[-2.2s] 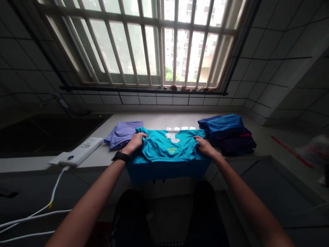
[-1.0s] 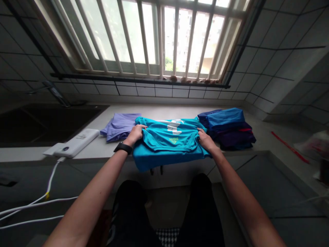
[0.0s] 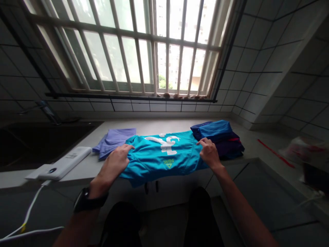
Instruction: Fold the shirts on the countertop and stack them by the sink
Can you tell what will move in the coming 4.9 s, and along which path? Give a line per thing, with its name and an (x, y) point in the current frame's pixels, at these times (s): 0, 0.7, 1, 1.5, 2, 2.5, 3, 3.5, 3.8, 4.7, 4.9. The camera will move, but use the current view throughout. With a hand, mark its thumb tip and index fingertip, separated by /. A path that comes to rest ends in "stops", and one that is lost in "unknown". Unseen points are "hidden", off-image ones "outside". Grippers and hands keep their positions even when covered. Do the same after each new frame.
left hand: (128, 156)/(135, 149) (141, 149)/(141, 145) (141, 149)/(141, 145) (141, 149)/(141, 145) (141, 149)/(141, 144) (141, 149)/(141, 144) (140, 149)/(140, 148) (144, 163)/(144, 163) (156, 170)/(157, 157) (138, 177)/(150, 171) (134, 171)/(140, 164)
right hand: (202, 149)/(195, 145) (188, 149)/(189, 142) (188, 148)/(189, 142) (188, 148)/(189, 142) (188, 148)/(189, 142) (208, 153)/(211, 156) (186, 153)/(187, 147) (180, 140)/(175, 136) (177, 141)/(171, 135) (186, 169)/(180, 166) (189, 165)/(183, 162)

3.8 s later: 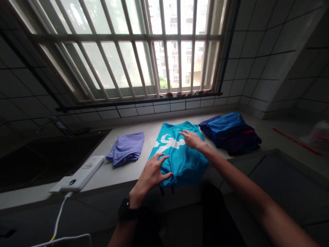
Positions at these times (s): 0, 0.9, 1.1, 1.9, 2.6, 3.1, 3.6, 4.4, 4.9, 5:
turquoise shirt with white print: (178, 154) (179, 157) (177, 159) (177, 149) (174, 151) (174, 150) (175, 151) (169, 156) (171, 147) (173, 150)
left hand: (170, 172)/(169, 159) (153, 180)/(164, 173) (148, 175)/(154, 168) (166, 145)/(170, 138) (159, 130)/(161, 131) (160, 130)/(162, 132) (169, 146)/(166, 140) (152, 177)/(161, 167) (156, 139)/(154, 128) (161, 141)/(160, 131)
right hand: (186, 140)/(180, 135) (201, 168)/(194, 166) (205, 164)/(198, 162) (189, 145)/(184, 140) (184, 145)/(181, 141) (183, 146)/(180, 141) (183, 144)/(179, 140) (188, 176)/(175, 171) (191, 137)/(189, 125) (191, 137)/(187, 127)

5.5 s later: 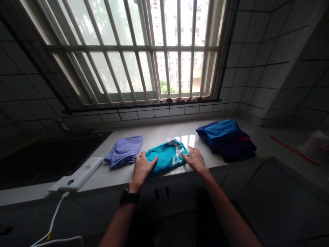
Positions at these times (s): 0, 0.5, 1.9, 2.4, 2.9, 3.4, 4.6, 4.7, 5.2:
turquoise shirt with white print: (166, 156) (135, 142) (130, 148) (131, 149) (125, 152) stops
blue Yantai marathon shirt: (220, 132) (220, 132) (220, 132) (220, 132) (220, 132) (220, 132) (214, 134) (212, 131) (168, 152)
left hand: (157, 156)/(147, 152) (128, 146)/(124, 141) (153, 155)/(149, 153) (130, 161)/(130, 154) (148, 154)/(148, 153) (162, 157)/(158, 159) (162, 161)/(161, 162) (162, 160)/(161, 162) (160, 156)/(157, 151)
right hand: (182, 153)/(185, 149) (154, 133)/(151, 130) (178, 154)/(177, 154) (177, 154)/(177, 155) (177, 154)/(177, 155) (176, 154)/(177, 154) (212, 125)/(213, 129) (205, 113)/(206, 118) (185, 143)/(185, 142)

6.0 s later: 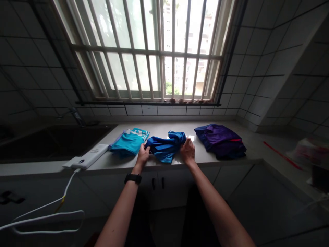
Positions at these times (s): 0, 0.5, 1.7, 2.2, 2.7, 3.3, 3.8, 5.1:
blue Yantai marathon shirt: (166, 146) (166, 147) (165, 148) (169, 147) (161, 146) (164, 148) (164, 150) (153, 159)
left hand: (151, 144)/(149, 145) (155, 148)/(152, 149) (151, 143)/(152, 146) (164, 159)/(161, 152) (149, 144)/(148, 142) (143, 144)/(143, 145) (149, 144)/(147, 145) (125, 136)/(126, 140)
right hand: (185, 143)/(184, 139) (183, 146)/(179, 143) (182, 143)/(182, 140) (182, 146)/(176, 138) (174, 149)/(175, 143) (188, 143)/(183, 140) (184, 148)/(179, 144) (185, 144)/(181, 143)

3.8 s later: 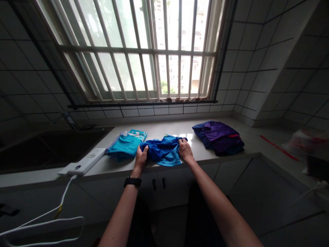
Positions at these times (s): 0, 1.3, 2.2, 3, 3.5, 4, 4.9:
blue Yantai marathon shirt: (163, 150) (152, 160) (153, 159) (170, 162) (166, 172) (172, 157) (161, 157)
left hand: (147, 145)/(146, 146) (122, 138)/(123, 143) (142, 142)/(139, 136) (163, 156)/(164, 151) (160, 142)/(155, 143) (167, 152)/(166, 144) (144, 127)/(144, 131)
right hand: (183, 147)/(178, 143) (184, 143)/(180, 142) (178, 147)/(176, 146) (167, 128)/(166, 134) (174, 140)/(174, 136) (172, 130)/(173, 129) (179, 146)/(176, 146)

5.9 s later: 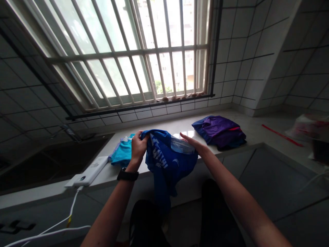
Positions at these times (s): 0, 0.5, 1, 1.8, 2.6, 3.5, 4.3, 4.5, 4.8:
blue Yantai marathon shirt: (169, 159) (170, 166) (164, 164) (170, 163) stops
left hand: (151, 134)/(148, 136) (152, 149)/(149, 148) (141, 138)/(135, 141) (147, 157)/(138, 158) (162, 144)/(161, 141) stops
right hand: (177, 138)/(178, 147) (180, 144)/(181, 139) (179, 137)/(178, 137) stops

